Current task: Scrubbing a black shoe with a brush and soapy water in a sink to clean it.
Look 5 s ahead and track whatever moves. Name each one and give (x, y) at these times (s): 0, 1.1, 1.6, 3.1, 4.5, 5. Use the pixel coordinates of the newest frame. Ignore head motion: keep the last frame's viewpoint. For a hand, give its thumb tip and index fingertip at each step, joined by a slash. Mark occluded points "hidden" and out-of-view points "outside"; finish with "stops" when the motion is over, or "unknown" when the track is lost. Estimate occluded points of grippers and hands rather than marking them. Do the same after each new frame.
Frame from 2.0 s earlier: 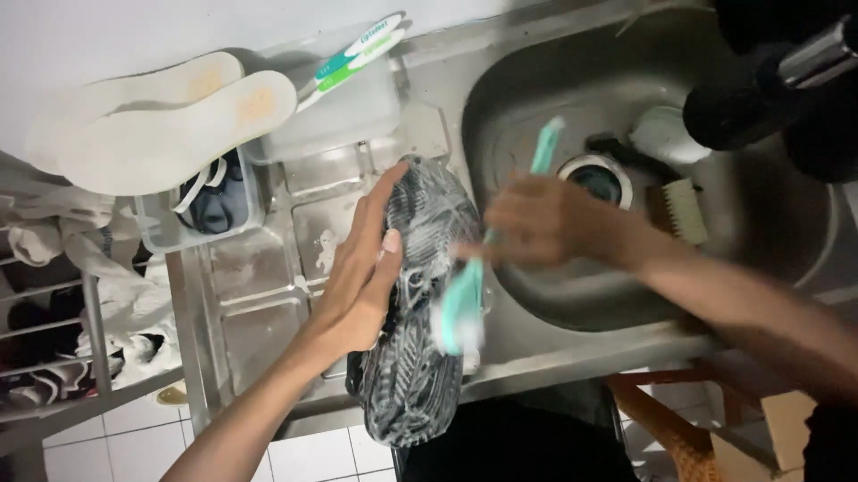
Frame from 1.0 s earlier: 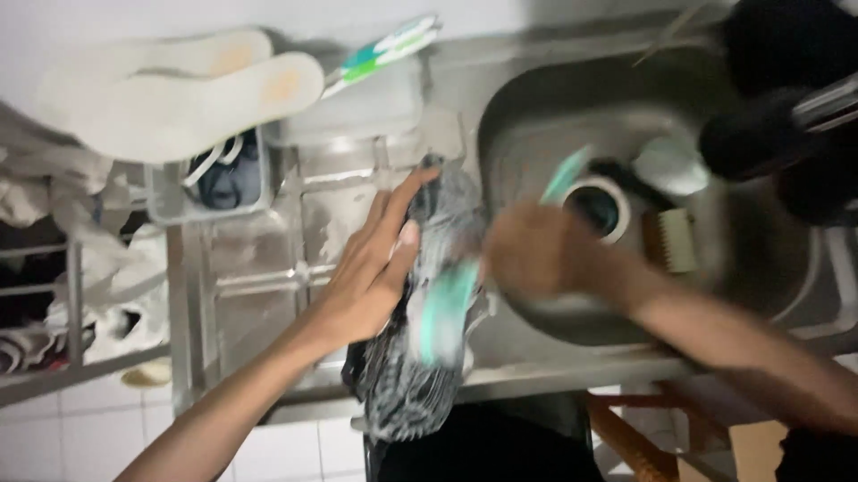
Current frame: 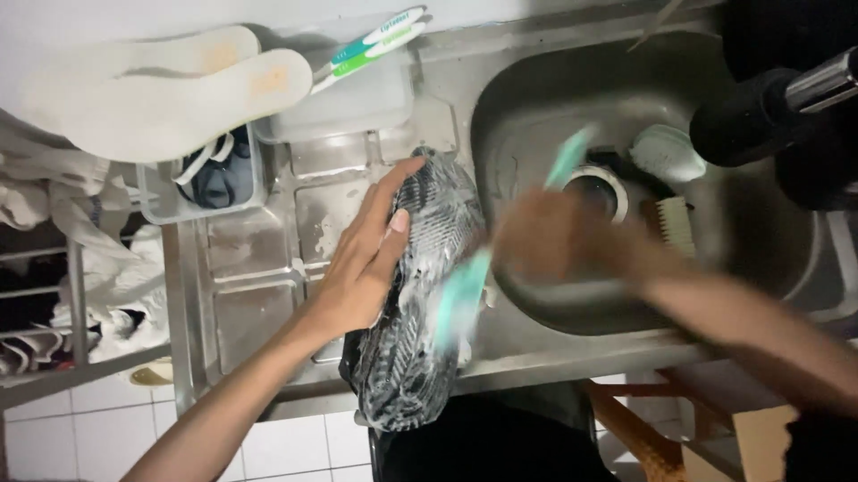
soapy black shoe: (418, 291) (399, 264) (396, 267) (393, 294) (395, 326) (398, 322)
turquoise scrub brush: (509, 238) (519, 191) (513, 201) (522, 178) (507, 157) (507, 150)
left hand: (401, 209)/(420, 157) (395, 187)/(380, 131) (389, 197)/(377, 138) (426, 238)/(417, 158) (433, 293)/(428, 185) (433, 295)/(430, 185)
right hand: (482, 259)/(506, 250) (497, 240)/(485, 234) (506, 227)/(529, 226) (505, 199)/(498, 189) (491, 171)/(486, 167) (501, 167)/(485, 172)

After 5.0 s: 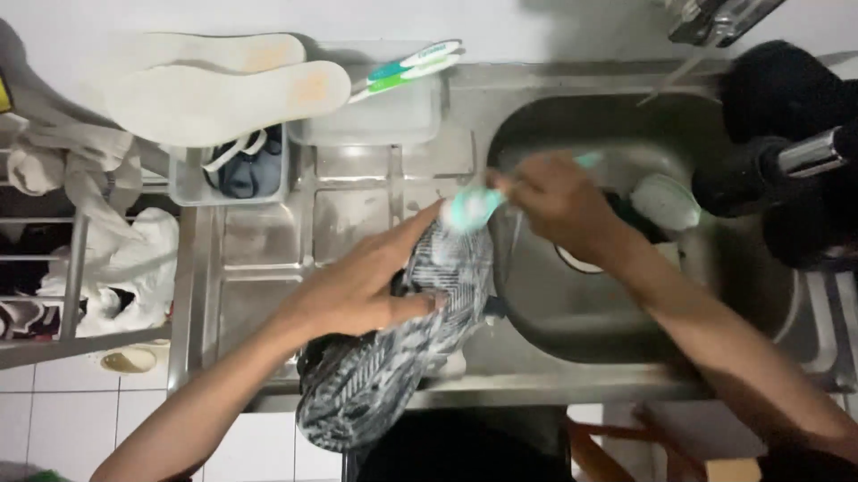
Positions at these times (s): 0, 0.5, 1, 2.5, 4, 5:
soapy black shoe: (402, 335) (396, 338) (394, 340) (394, 332) (430, 316) (459, 320)
turquoise scrub brush: (516, 187) (511, 189) (513, 191) (509, 254) (557, 201) (522, 242)
left hand: (438, 312)/(446, 210) (439, 310)/(440, 211) (445, 312)/(442, 216) (435, 299)/(438, 208) (435, 215)/(461, 176) (495, 241)/(480, 177)
right hand: (509, 202)/(494, 205) (498, 212)/(496, 208) (499, 210)/(492, 203) (491, 258)/(512, 246) (545, 194)/(561, 222) (501, 254)/(559, 239)

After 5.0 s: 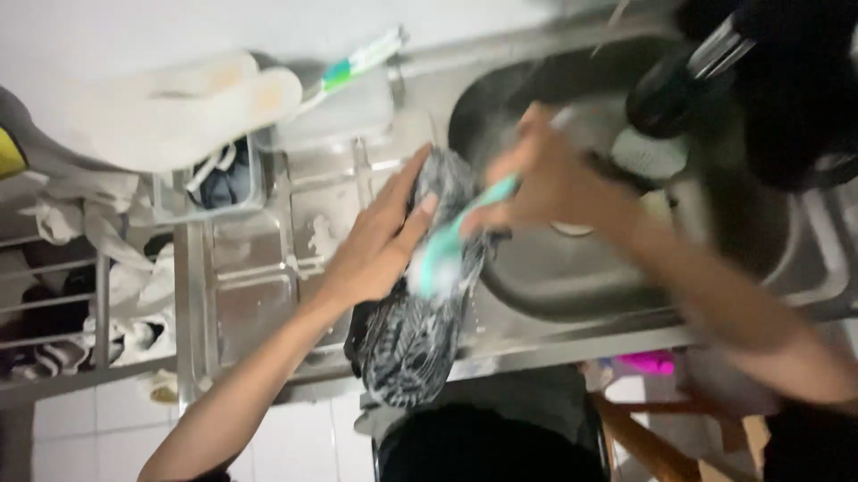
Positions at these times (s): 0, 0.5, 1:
soapy black shoe: (421, 281) (432, 284) (439, 281)
turquoise scrub brush: (485, 204) (507, 197) (516, 182)
left hand: (433, 196)/(427, 144) (466, 202)/(450, 146) (466, 197)/(454, 148)
right hand: (465, 218)/(522, 195) (479, 237)/(530, 199) (484, 234)/(532, 200)

